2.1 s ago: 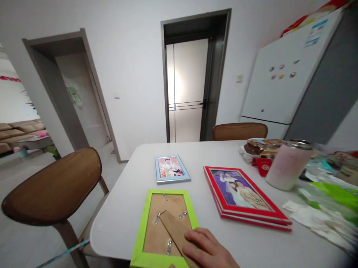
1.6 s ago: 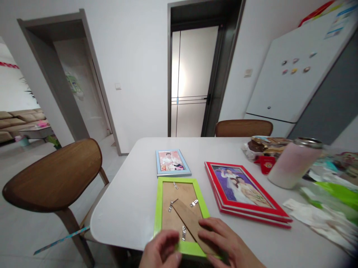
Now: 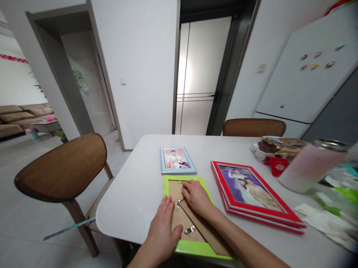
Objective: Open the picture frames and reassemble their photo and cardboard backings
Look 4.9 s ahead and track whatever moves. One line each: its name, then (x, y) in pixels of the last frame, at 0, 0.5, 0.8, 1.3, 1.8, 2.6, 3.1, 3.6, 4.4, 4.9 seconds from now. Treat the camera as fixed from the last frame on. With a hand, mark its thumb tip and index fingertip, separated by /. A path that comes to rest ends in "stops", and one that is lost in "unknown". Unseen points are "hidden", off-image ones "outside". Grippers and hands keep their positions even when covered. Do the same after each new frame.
green picture frame: (189, 214) (190, 214) (188, 216) (194, 220) (194, 220) (194, 220) (191, 212) (189, 208) (192, 209) (194, 210)
brown backing board with wide stand: (188, 213) (187, 211) (187, 210) (182, 200) (167, 198) (126, 200) (124, 202) stops
photo of woman in pale dress: hidden hidden hidden hidden (192, 199) (184, 208) (190, 207) (188, 204) (159, 203) (163, 205)
left hand: (178, 227)/(174, 203) (176, 225)/(174, 202) (177, 225)/(173, 201) (168, 197)/(162, 182) (151, 198)/(148, 188) (112, 196)/(109, 187) (196, 236)/(187, 206) (191, 234)/(185, 207) (142, 216)/(141, 196) (152, 230)/(155, 204)
right hand: (184, 189)/(182, 187) (180, 185)/(177, 185) (191, 213)/(188, 199) (193, 204)/(188, 192) (191, 205)/(187, 194) (200, 218)/(203, 221) (211, 203)/(210, 185) (208, 205)/(204, 187) (213, 204)/(211, 191) (187, 201)/(186, 189)

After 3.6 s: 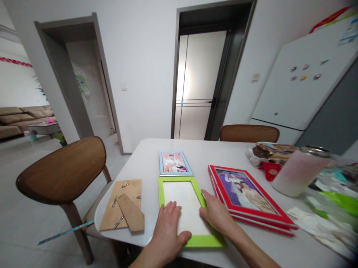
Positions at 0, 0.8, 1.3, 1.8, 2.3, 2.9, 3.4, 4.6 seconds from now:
brown backing board with wide stand: (123, 205) (123, 205) (123, 205) (123, 205) (123, 205) (123, 205) (124, 204) (187, 205)
photo of woman in pale dress: (184, 206) (157, 204) (160, 206) (167, 190) (194, 206) (185, 205) (188, 205) hidden
left hand: (187, 235)/(181, 209) (140, 217)/(139, 198) (149, 231)/(153, 206) unknown
right hand: (204, 207)/(200, 190) (209, 206)/(207, 194) (184, 203)/(183, 192) (181, 191)/(177, 188) (204, 198)/(194, 187) (196, 194)/(197, 191) (128, 235)/(132, 212) (203, 213)/(198, 206)

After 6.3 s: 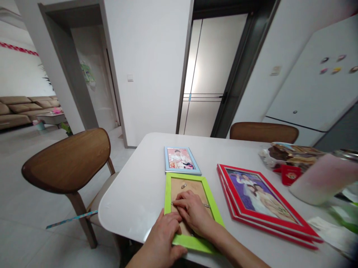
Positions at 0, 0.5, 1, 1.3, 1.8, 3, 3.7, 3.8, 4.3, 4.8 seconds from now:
green picture frame: (190, 210) (189, 211) (189, 214) (190, 215) (214, 200) (263, 198) stops
brown backing board with wide stand: (189, 208) (188, 210) (189, 212) (190, 215) (200, 189) hidden hidden hidden hidden hidden
photo of woman in pale dress: hidden hidden hidden hidden (217, 197) (263, 196) stops
light blue picture frame: (181, 160) (181, 160) (181, 160) (181, 160) (181, 160) (186, 178) (185, 208) (184, 208) (190, 208) (189, 208)
left hand: (183, 252)/(183, 238) (184, 255)/(183, 239) (188, 262)/(182, 236) (186, 259)/(179, 239) (216, 224)/(201, 205) (196, 216)/(191, 195) (177, 216)/(162, 197) (174, 222)/(162, 204) (171, 239)/(166, 215) (176, 244)/(180, 236)
right hand: (177, 205)/(172, 208) (181, 183)/(181, 185) (182, 178)/(186, 180) (198, 179)/(198, 180) (224, 199)/(212, 191) (212, 204)/(207, 189) (192, 211)/(189, 190) (187, 217)/(184, 195) (198, 221)/(182, 201) (190, 223)/(184, 220)

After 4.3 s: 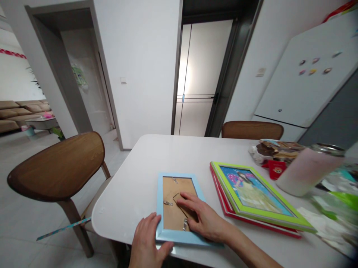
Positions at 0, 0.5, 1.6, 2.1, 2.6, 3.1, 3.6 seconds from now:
light blue picture frame: (183, 208) (183, 207) (184, 210) (183, 210) (187, 215) (185, 208) (184, 214)
brown backing board with narrow stand: (182, 204) (182, 205) (183, 207) (183, 208) (182, 198) (135, 202) (132, 203)
left hand: (166, 240)/(161, 216) (171, 244)/(175, 236) (169, 248)/(170, 236) (168, 247)/(171, 236) (170, 224)/(166, 201) (126, 203)/(125, 193) (199, 231)/(193, 198)
right hand: (192, 219)/(176, 201) (184, 222)/(179, 220) (187, 189)/(181, 187) (179, 189)/(178, 182) (186, 205)/(183, 194) (204, 205)/(203, 190) (202, 195)/(204, 177)

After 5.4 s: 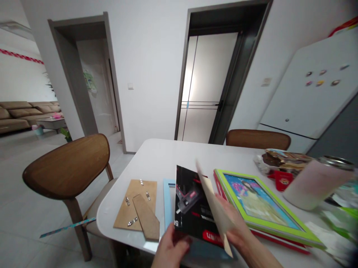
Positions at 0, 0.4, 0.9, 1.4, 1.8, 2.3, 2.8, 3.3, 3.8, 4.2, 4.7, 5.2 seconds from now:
light blue picture frame: (185, 214) (185, 214) (185, 214) (185, 214) (191, 216) (193, 214) (193, 214) (193, 214) (190, 213) (191, 215) (191, 214) (194, 219)
brown backing board with narrow stand: (137, 205) (137, 205) (137, 205) (137, 205) (137, 205) (137, 205) (141, 216) (189, 211) (190, 210) (191, 211) (191, 210) (193, 215)
cream printed paper insert: (215, 208) (193, 211) (192, 214) (191, 214) (191, 215) (191, 212) (194, 211) hidden hidden hidden hidden hidden
black printed cardboard sheet: (196, 210) (190, 208) (189, 209) (189, 209) (189, 209) hidden hidden hidden hidden hidden hidden hidden
left hand: (188, 234)/(186, 223) (179, 239)/(180, 219) (187, 248)/(186, 232) (182, 260)/(184, 233) (180, 258)/(186, 241) (162, 246)/(168, 217) (131, 246)/(135, 234) (181, 235)/(187, 231) (190, 262)/(185, 238) (186, 258)/(183, 238) (185, 257)/(182, 237) (183, 257)/(182, 237)
right hand: (207, 196)/(196, 196) (202, 194)/(195, 192) (195, 196)/(199, 196) (196, 197)/(198, 191) (195, 210)/(193, 202) (199, 211)/(195, 201) (152, 239)/(152, 218) (206, 230)/(196, 216) (205, 221)/(198, 212) (201, 202)/(197, 205) (203, 202)/(199, 205) (207, 208)/(204, 211)

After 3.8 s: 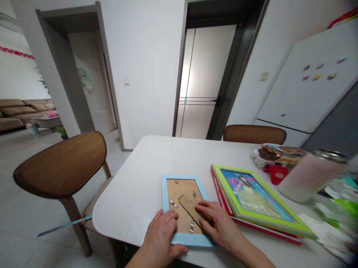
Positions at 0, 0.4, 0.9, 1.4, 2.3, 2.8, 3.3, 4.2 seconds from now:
light blue picture frame: (186, 208) (188, 210) (187, 210) (190, 215) stops
brown backing board with narrow stand: (186, 205) (187, 207) (187, 206) (189, 211) (187, 211) stops
left hand: (187, 256)/(181, 234) (182, 253)/(179, 234) (181, 252)/(178, 233) (179, 252)/(178, 233) (177, 252)/(177, 237) (178, 253)/(178, 235) (186, 259)/(180, 230) (182, 251)/(177, 229)
right hand: (202, 216)/(194, 207) (197, 197)/(193, 201) (200, 198)/(196, 201) (204, 204)/(201, 207) (190, 242)/(184, 244) (171, 207)/(172, 215) (183, 182)/(183, 185) (193, 177)/(193, 179)

